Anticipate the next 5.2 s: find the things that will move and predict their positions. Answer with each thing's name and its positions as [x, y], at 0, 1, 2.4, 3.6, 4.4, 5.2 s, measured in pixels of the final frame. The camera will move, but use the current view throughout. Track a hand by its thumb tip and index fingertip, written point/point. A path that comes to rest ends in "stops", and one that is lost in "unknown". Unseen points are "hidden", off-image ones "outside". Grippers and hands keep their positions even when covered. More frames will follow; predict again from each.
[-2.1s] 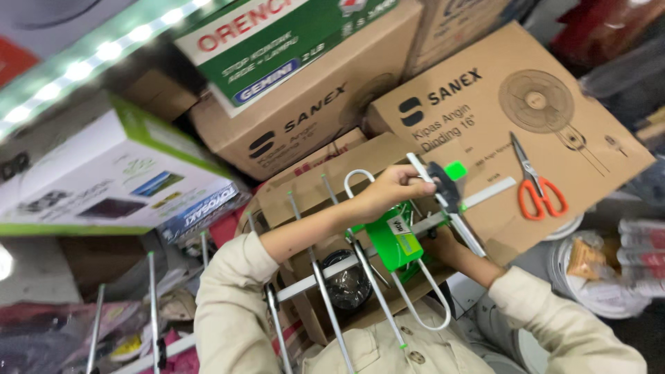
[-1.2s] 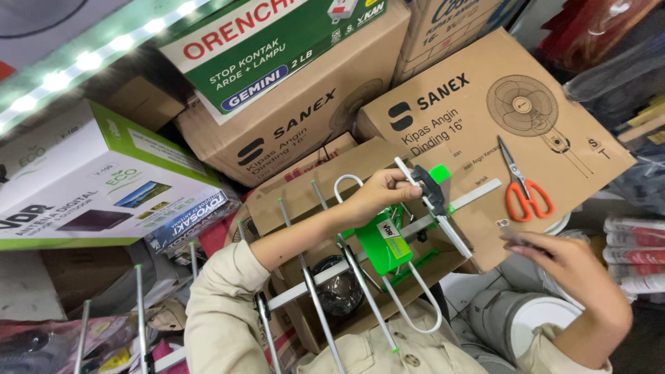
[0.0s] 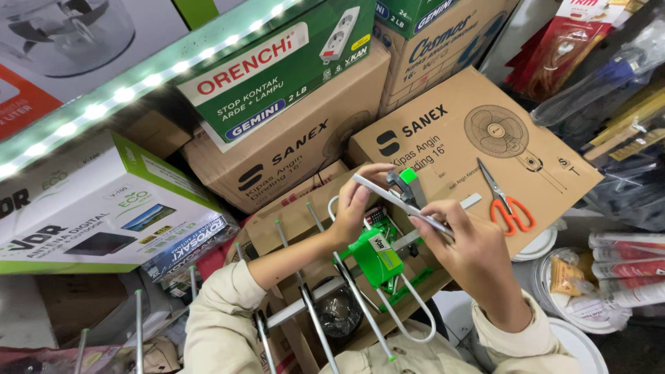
short aluminium rod: [403, 206] [416, 209] [413, 213] [433, 214] [430, 217] [415, 208]
left hand: [368, 186]/[388, 170] [375, 176]/[397, 178] [374, 174]/[400, 181] [383, 180]/[407, 182] [388, 178]/[413, 184] [399, 190]/[421, 175]
right hand: [415, 226]/[430, 214] [431, 230]/[442, 227] [411, 217]/[424, 177] [443, 209]/[439, 176] [441, 219]/[441, 181] [435, 252]/[460, 215]

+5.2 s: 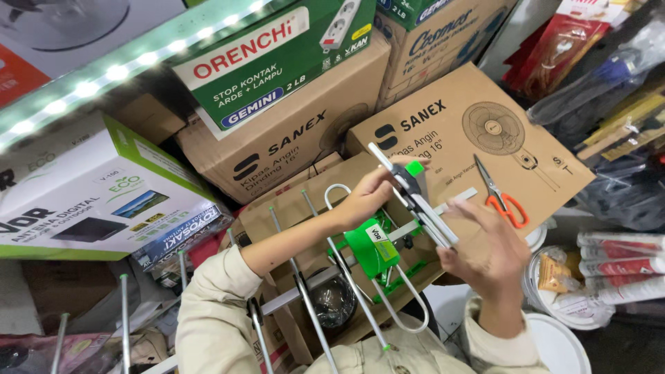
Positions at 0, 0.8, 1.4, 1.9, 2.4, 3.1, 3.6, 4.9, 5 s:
silver TV antenna with green fittings: [301, 289] [302, 284] [303, 285] [304, 285] [307, 287] [300, 282] [302, 274] [302, 256] [304, 255]
short aluminium rod: [414, 194] [417, 188] [420, 189] [422, 189] [423, 186] [406, 174] [402, 160] [385, 134] [385, 134]
left hand: [397, 176]/[420, 161] [418, 188]/[431, 181] [421, 190]/[432, 182] [424, 192]/[434, 182] [426, 191]/[438, 180] [410, 186]/[422, 173] [429, 212]/[422, 177] [384, 320]/[380, 303] [357, 313]/[360, 298]
right hand: [434, 240]/[461, 202] [437, 214]/[448, 220] [436, 214]/[451, 225] [446, 205]/[455, 222] [442, 202]/[452, 215] [422, 217]/[427, 182] [411, 197]/[414, 193] [403, 178]/[396, 184] [403, 180]/[397, 185]

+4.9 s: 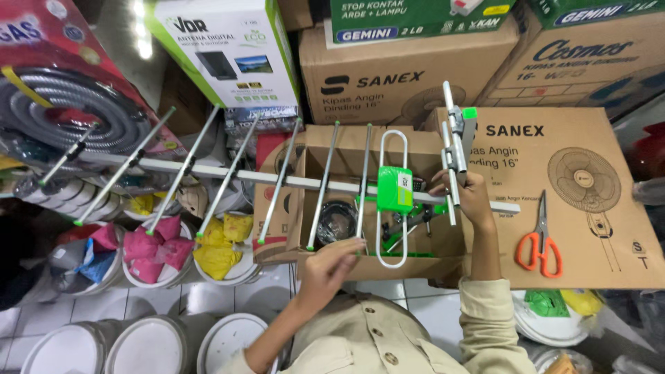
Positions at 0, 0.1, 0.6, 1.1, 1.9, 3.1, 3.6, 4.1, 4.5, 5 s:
silver TV antenna with green fittings: [324, 185] [325, 187] [330, 186] [352, 158] [445, 113] [497, 170] [491, 190] [494, 184] [499, 198] [527, 184]
short aluminium rod: [455, 129] [455, 130] [480, 133] [558, 107] hidden hidden hidden hidden hidden hidden
left hand: [348, 255]/[354, 243] [333, 241]/[343, 235] [333, 198]/[323, 193] [346, 173]/[328, 143] [444, 140]/[441, 91] [482, 187]/[507, 142] [471, 205]/[494, 161] [480, 200]/[495, 160] [480, 213]/[503, 177] [505, 202]/[540, 162]
right hand: [446, 176]/[437, 181] [445, 178]/[438, 182] [461, 185]/[455, 184] [502, 175]/[468, 180] [447, 177]/[432, 176] [541, 284]/[512, 248] [461, 246]/[467, 243] [453, 251]/[461, 252] [455, 253]/[460, 253] [461, 243]/[467, 245]

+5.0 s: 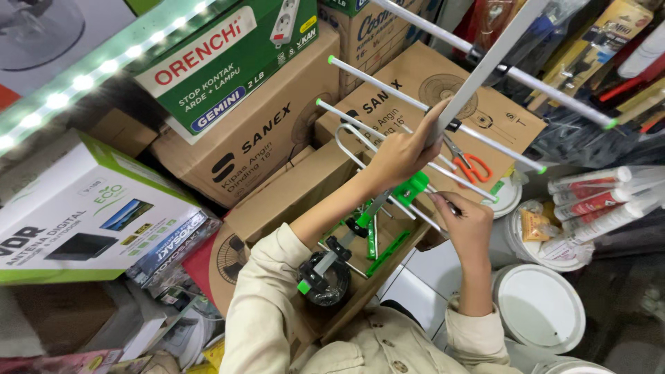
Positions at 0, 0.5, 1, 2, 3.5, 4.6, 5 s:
silver TV antenna with green fittings: [441, 119] [443, 108] [447, 102] [429, 129] [430, 124] stops
left hand: [438, 144]/[439, 99] [443, 128]/[440, 88] [432, 144]/[436, 100] [395, 237]/[384, 235] [394, 229]/[395, 225] [393, 241]/[399, 226] [394, 246]/[407, 217]
right hand: [434, 197]/[439, 195] [440, 182]/[442, 180] [427, 171]/[445, 163] [441, 170]/[449, 157] [393, 245]/[397, 240] [388, 252]/[393, 228] [384, 245]/[393, 232]

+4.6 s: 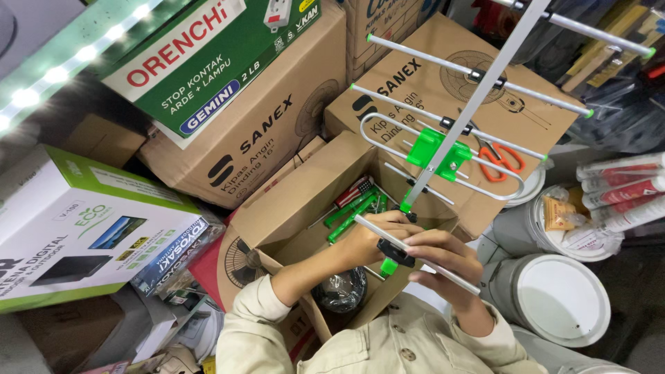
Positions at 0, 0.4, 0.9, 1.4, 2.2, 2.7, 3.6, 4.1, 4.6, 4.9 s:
short aluminium rod: [417, 255] [415, 254] [414, 253] [419, 252] [426, 259] [424, 262] [420, 262] [427, 260] stops
left hand: [409, 253]/[416, 239] [410, 259]/[426, 230] [375, 274]/[377, 234] [395, 277]/[380, 236] [405, 285]/[389, 242] [405, 289]/[387, 243] [400, 287]/[386, 242] [398, 280]/[394, 238] [403, 266]/[393, 240] [410, 268]/[397, 240]
right hand: [405, 275]/[411, 247] [400, 263]/[410, 250] [415, 265]/[432, 251] [418, 266]/[437, 253] [424, 272]/[449, 263] [423, 272]/[447, 266] [451, 295]/[437, 260] [404, 294]/[420, 247] [393, 273]/[415, 245] [399, 282]/[421, 247]

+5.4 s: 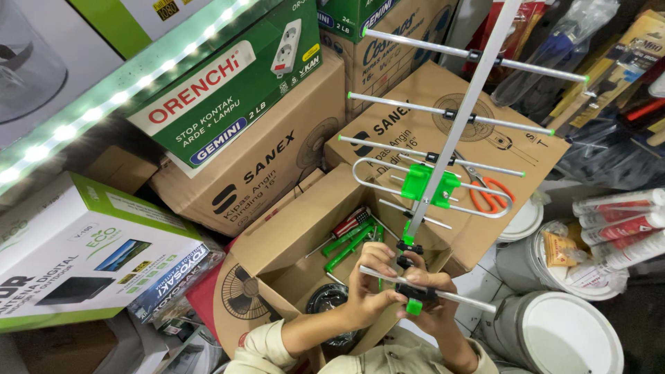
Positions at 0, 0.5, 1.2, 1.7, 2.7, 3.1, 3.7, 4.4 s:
short aluminium rod: [427, 289] [416, 281] [415, 284] [420, 288] [418, 288] [418, 290] [416, 288] [393, 273]
left hand: [405, 302]/[389, 274] [376, 272]/[380, 265] [407, 313]/[414, 297] [418, 312]/[418, 298] [416, 315]/[418, 296] [413, 321]/[423, 297] [411, 318]/[424, 294] [384, 299]/[403, 282]
right hand: [398, 315]/[416, 281] [421, 318]/[424, 269] [446, 292]/[451, 288] [442, 302]/[449, 291] [438, 295]/[442, 287] [439, 307]/[446, 291] [447, 299]/[461, 292] [422, 266]/[421, 260]

